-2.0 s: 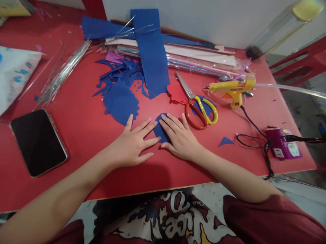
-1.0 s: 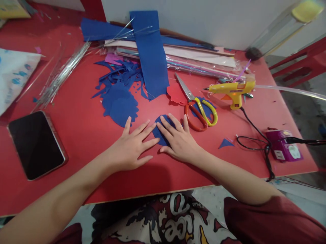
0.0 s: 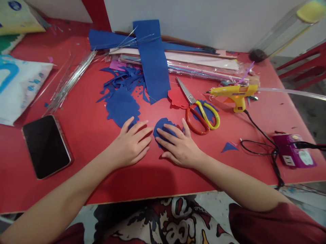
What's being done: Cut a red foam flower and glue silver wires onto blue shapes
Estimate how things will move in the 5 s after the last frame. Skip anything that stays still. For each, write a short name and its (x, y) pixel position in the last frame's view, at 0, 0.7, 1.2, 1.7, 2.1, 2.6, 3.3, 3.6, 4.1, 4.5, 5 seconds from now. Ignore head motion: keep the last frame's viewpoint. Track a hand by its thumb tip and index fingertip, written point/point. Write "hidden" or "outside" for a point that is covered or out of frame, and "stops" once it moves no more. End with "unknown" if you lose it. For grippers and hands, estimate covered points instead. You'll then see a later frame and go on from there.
blue scalloped foam shape: (164, 133) (163, 132) (163, 131) (160, 131) (159, 131) (159, 130) (158, 130) (158, 130) (159, 130) (161, 130) (162, 130)
left hand: (147, 146)/(152, 140) (150, 149)/(154, 139) (151, 148)/(155, 138) (151, 148)/(155, 136) (150, 147)/(154, 132) (152, 148)/(154, 133) (153, 149)/(156, 132) (156, 151)/(158, 134) (155, 150)/(160, 132) (153, 151)/(159, 134) (153, 152)/(158, 134)
right hand: (159, 156)/(155, 140) (164, 148)/(165, 146) (167, 142)/(168, 145) (167, 142)/(163, 134) (166, 142)/(160, 132) (164, 142)/(161, 131) (159, 151)/(160, 130) (159, 151)/(160, 130) (159, 148)/(160, 127) (166, 143)/(164, 134) (172, 140)/(165, 133)

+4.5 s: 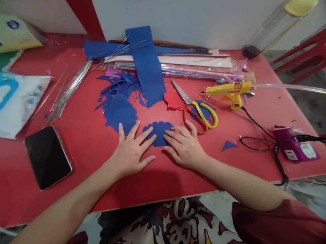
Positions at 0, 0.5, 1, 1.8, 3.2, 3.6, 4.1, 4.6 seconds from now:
blue scalloped foam shape: (159, 134) (160, 133) (160, 133) (158, 133) (161, 152) (173, 146) (222, 70) (180, 58)
left hand: (153, 155)/(157, 137) (153, 155)/(157, 137) (153, 155)/(156, 137) (150, 147)/(149, 133) (150, 145)/(147, 149) (141, 140)/(145, 137) (128, 132)/(132, 124) (117, 128)/(125, 121)
right hand: (164, 146)/(162, 137) (171, 142)/(163, 136) (170, 140)/(170, 129) (167, 141)/(166, 141) (166, 147)/(170, 142) (175, 131)/(179, 136) (226, 77)/(232, 68) (163, 93)/(164, 92)

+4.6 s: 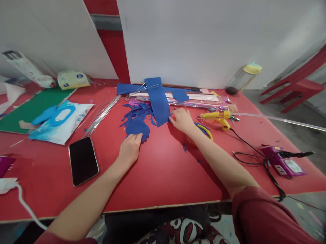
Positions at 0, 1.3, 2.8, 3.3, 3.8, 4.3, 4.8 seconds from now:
blue scalloped foam shape: (138, 131) (165, 145) (168, 127) (168, 134) stops
blue scalloped foam shape: hidden (139, 129) (154, 146) (150, 138) (165, 146) (175, 159) (173, 161)
left hand: (136, 140)/(142, 135) (136, 136)/(140, 134) (149, 142)/(151, 139) (143, 137)/(146, 135) (160, 161)/(165, 140) (161, 162)/(168, 147) (161, 161)/(165, 148)
right hand: (171, 116)/(171, 116) (170, 143)/(167, 138) (175, 142)/(165, 135) (174, 140)/(170, 133) (167, 150)/(166, 134) (170, 148)/(167, 142) (178, 137)/(177, 137)

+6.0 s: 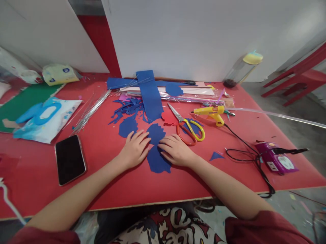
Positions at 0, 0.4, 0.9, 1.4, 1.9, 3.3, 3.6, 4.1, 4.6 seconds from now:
short silver wire: hidden hidden hidden hidden (157, 117) (153, 128) stops
left hand: (148, 147)/(151, 140) (151, 119)/(152, 121) (149, 116)/(152, 119) (151, 118)/(152, 118) (154, 116)/(155, 119) (146, 134)/(150, 129) (151, 141)/(154, 129) (148, 140)/(153, 128) (134, 122)/(134, 115)

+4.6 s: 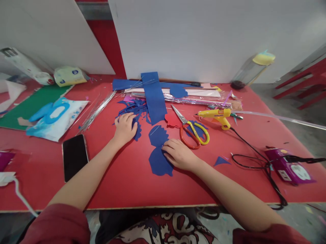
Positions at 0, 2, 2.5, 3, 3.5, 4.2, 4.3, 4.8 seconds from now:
red and yellow scissors: (186, 124) (186, 124) (186, 124) (186, 124) (185, 125) (188, 125) (189, 125) (203, 132)
long silver wire: hidden hidden hidden (172, 143) (158, 127) (152, 117) (150, 112) (160, 145)
right hand: (164, 153)/(162, 151) (170, 147)/(179, 127) (177, 141)/(174, 132) (175, 145)/(169, 146) (188, 134)/(186, 125) (195, 137)/(194, 135) (196, 140)/(196, 139) (197, 157)/(201, 149)

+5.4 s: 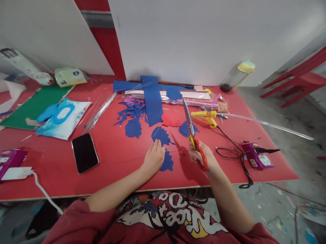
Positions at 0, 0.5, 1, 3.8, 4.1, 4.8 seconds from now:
red and yellow scissors: (193, 134) (196, 138) (188, 141) (169, 154) (171, 151) (177, 145)
long silver wire: (161, 143) (157, 138) (155, 140) (153, 140) (154, 140) (150, 143)
left hand: (161, 152)/(162, 148) (147, 146)/(150, 146) (147, 145)/(151, 142) (146, 146)/(148, 146) (147, 146)/(149, 147) (147, 146)/(147, 149)
right hand: (187, 150)/(191, 146) (189, 149)/(193, 153) (182, 152)/(185, 153) (166, 159)/(178, 169) unknown

